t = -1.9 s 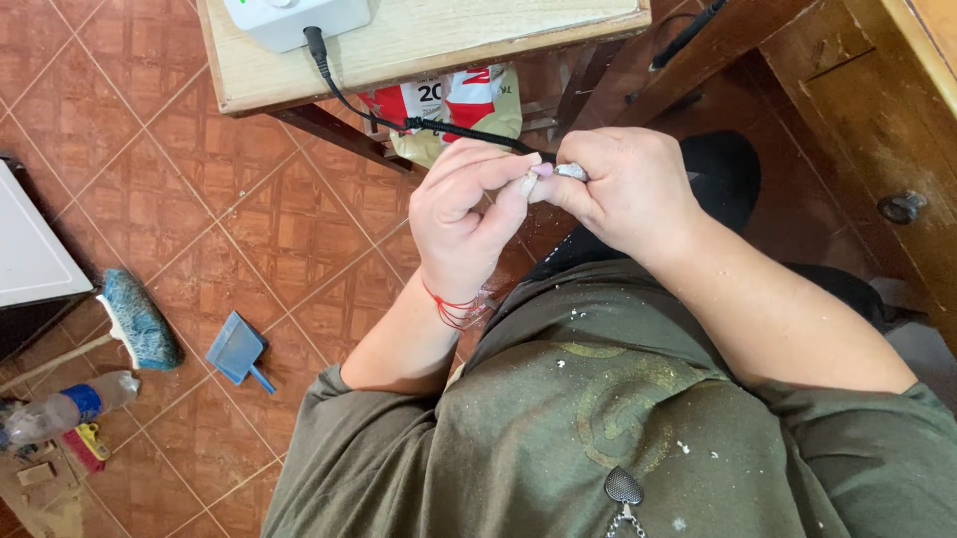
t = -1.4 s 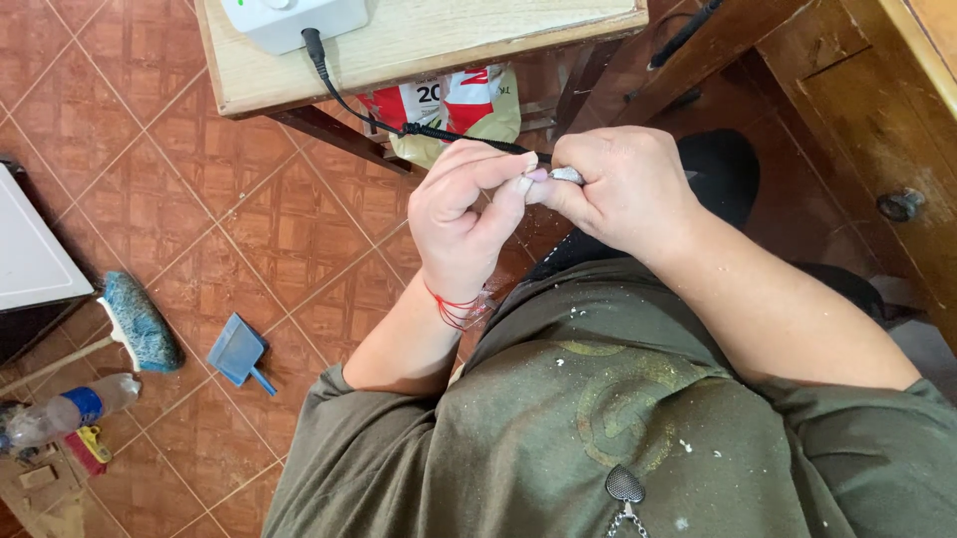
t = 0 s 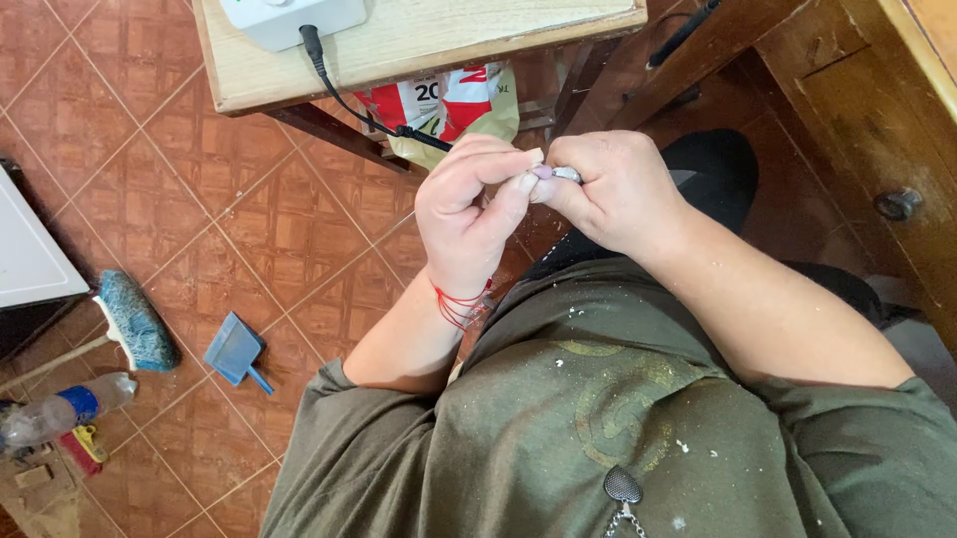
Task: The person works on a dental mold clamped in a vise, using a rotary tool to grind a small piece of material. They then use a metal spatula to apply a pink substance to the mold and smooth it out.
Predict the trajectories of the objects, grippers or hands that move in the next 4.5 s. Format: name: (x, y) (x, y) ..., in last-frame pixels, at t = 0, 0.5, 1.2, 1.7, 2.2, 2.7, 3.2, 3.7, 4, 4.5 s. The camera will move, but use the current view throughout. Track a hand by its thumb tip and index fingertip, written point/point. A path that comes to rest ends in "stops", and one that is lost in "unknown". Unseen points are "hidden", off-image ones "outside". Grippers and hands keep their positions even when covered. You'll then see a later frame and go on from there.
black rotary handpiece with pink bit: (574, 175) (574, 171) (577, 171) (581, 169) (576, 176) (576, 172) (578, 167) (591, 147) (573, 154) (532, 98)
small artificial tooth piece: (534, 170) (532, 168) (533, 169) (540, 165) (534, 170) (538, 166) (537, 164) (528, 154) (532, 146) hidden
left hand: (533, 174)/(535, 158) (530, 175)/(532, 159) (531, 173)/(535, 160) (534, 171)/(538, 159) (533, 174)/(536, 158) (536, 172)/(539, 156) (533, 170)/(536, 155) (516, 154)/(525, 146) (520, 155)/(525, 143) (467, 72)/(458, 71)
right hand: (535, 172)/(557, 187) (534, 166)/(562, 179) (541, 164)/(570, 173) (539, 164)/(565, 178) (532, 171)/(555, 182) (536, 170)/(557, 184) (541, 159)/(565, 177) (539, 153)/(541, 158) (537, 146)/(534, 152) (527, 99)/(521, 102)

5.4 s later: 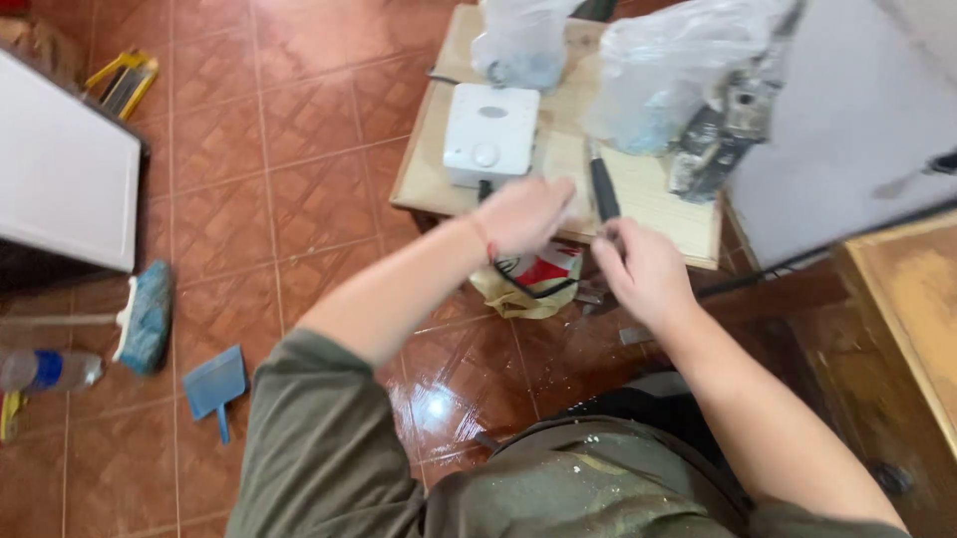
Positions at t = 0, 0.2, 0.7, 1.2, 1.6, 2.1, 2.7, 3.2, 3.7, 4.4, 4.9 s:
left hand: (568, 215)/(567, 211) (683, 355)/(675, 351) outside outside outside outside outside outside outside outside outside
right hand: (604, 246)/(604, 234) (689, 364)/(682, 334) outside outside outside outside outside outside outside outside outside

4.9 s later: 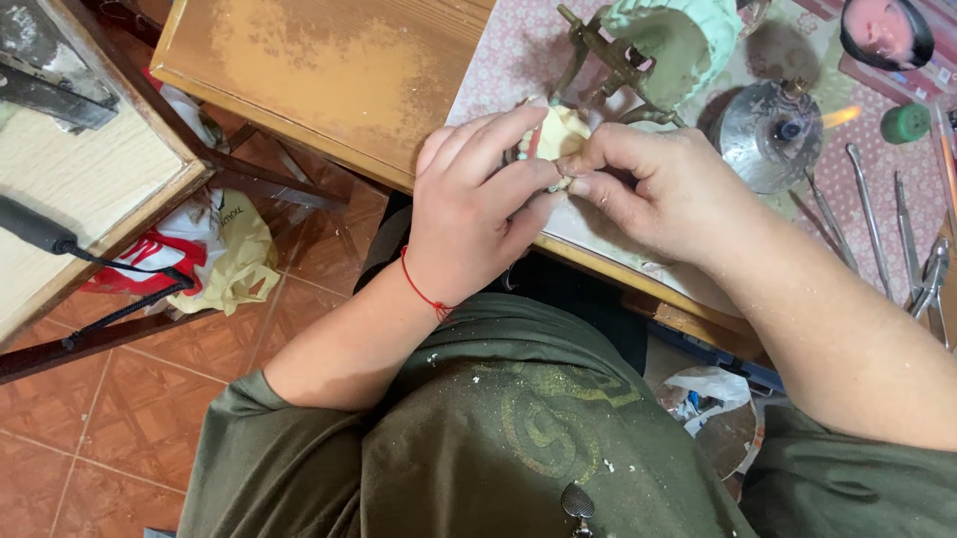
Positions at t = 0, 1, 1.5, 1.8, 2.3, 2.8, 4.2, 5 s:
dental mold in brass articulator: (580, 108) (580, 113) (594, 120) (595, 124) (658, 153) (673, 182) (705, 203) (723, 222)
left hand: (562, 181)/(558, 174) (564, 199)/(550, 174) (545, 106)/(504, 49) unknown
right hand: (575, 183)/(583, 180) (578, 187)/(571, 151) (568, 236)/(626, 139) (529, 205)/(612, 158) (559, 219)/(638, 177) (602, 243)/(657, 192) (641, 271)/(675, 183) (681, 208)/(711, 214)

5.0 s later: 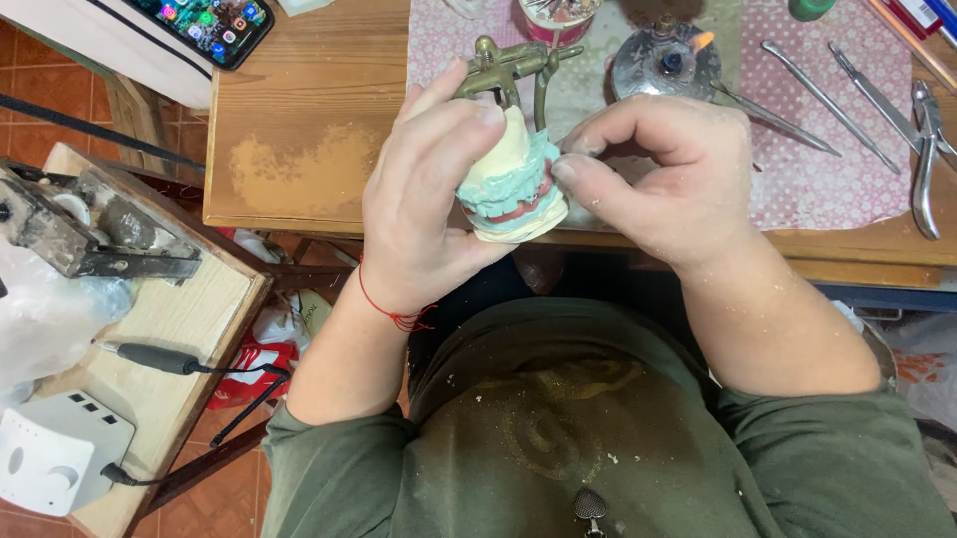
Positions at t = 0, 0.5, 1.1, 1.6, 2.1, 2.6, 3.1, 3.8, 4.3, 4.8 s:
dental mold in brass articulator: (508, 160) (506, 162) (504, 166) (491, 154) (506, 145) (474, 157) (461, 159) (463, 161) stops
long metal spatula: (830, 105) (830, 105) (830, 105) (830, 105) (841, 102) (688, 147) (648, 169) (651, 194) (647, 212) (651, 197)
left hand: (554, 207)/(493, 122) (553, 208)/(496, 127) (549, 214)/(485, 138) (519, 205)/(450, 126) (528, 205)/(475, 122) (519, 198)/(462, 127) (523, 198)/(460, 126) (523, 199)/(460, 127) (524, 201)/(469, 131) (523, 202)/(470, 132)
right hand: (557, 161)/(585, 156) (554, 170)/(592, 177) (610, 164)/(609, 167) (671, 192)/(651, 172) (873, 143)/(886, 107) (575, 172)/(601, 157) (539, 176)/(561, 168) (534, 185)/(553, 182) (528, 187)/(546, 188) (537, 184)/(557, 184)

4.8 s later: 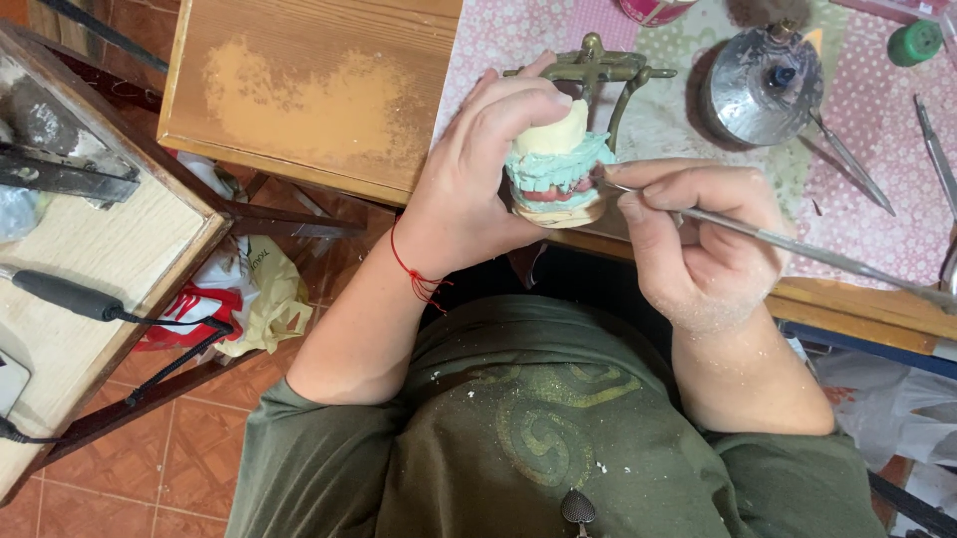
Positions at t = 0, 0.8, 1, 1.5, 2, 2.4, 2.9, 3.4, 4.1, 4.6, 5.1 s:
dental mold in brass articulator: (559, 148) (559, 149) (559, 148) (559, 150) (555, 145) (557, 146) (557, 148) (556, 148) (558, 163) (564, 162) (595, 169)
long metal spatula: (778, 241) (779, 256) (762, 273) (774, 257) (765, 215) (757, 218) (756, 225) (757, 232) (920, 154) outside outside
left hand: (587, 202)/(561, 109) (588, 206)/(561, 109) (584, 202)/(558, 107) (586, 206)/(558, 110) (582, 204)/(551, 109) (586, 204)/(557, 111) (586, 207)/(550, 115) (586, 202)/(553, 114) (575, 218)/(545, 132) (573, 225)/(546, 112) (577, 223)/(603, 119)
right hand: (630, 192)/(660, 199) (635, 201)/(651, 206) (622, 204)/(639, 216) (636, 206)/(662, 216) (627, 207)/(662, 212) (624, 209)/(654, 217) (620, 211)/(656, 216) (624, 215)/(655, 222) (926, 206)/(906, 229) outside (869, 195)/(885, 186)

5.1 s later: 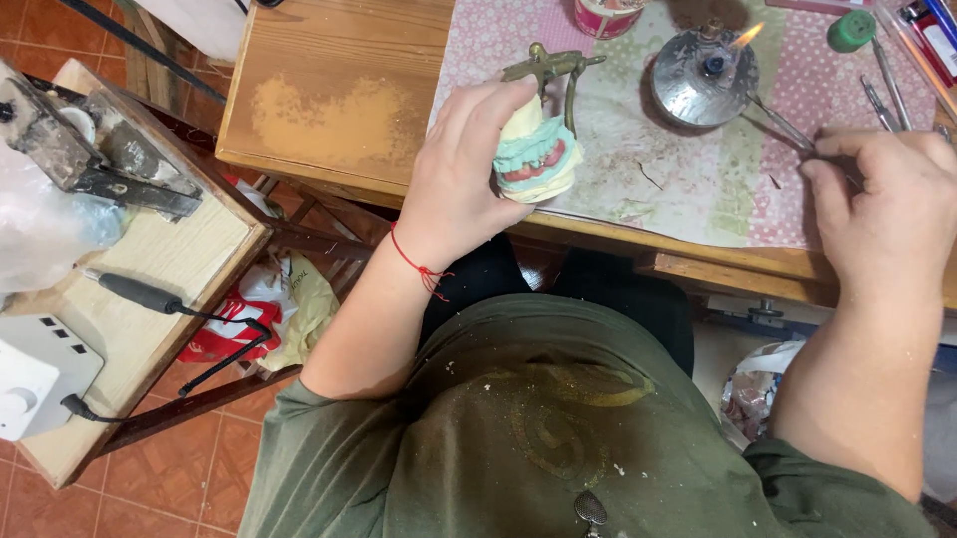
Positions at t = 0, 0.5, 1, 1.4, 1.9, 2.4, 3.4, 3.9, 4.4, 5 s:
dental mold in brass articulator: (535, 134) (537, 140) (541, 140) (541, 137) (536, 137) (537, 136) (523, 135) (513, 137) (461, 99) (234, 113)
pointed metal wax knife: (801, 140) (801, 140) (801, 140) (801, 140) (801, 140) (801, 140) (801, 140) (791, 144) (773, 135) (743, 120)
left hand: (532, 188)/(528, 88) (542, 183)/(546, 100) (541, 173)/(550, 101) (537, 185)/(547, 95) (554, 167)/(538, 95) (558, 156)/(541, 94) (538, 173)/(508, 91) (518, 192)/(490, 94) (490, 167)/(423, 55) (304, 182)/(148, 99)
right hand: (813, 159)/(823, 147) (568, 189)/(562, 174) (571, 186)/(561, 171) (578, 196)/(568, 163) (572, 199)/(554, 183) (561, 206)/(580, 226) (628, 181)/(630, 185) (828, 175)/(808, 174) (770, 178)/(810, 127) (785, 72)/(747, 115)

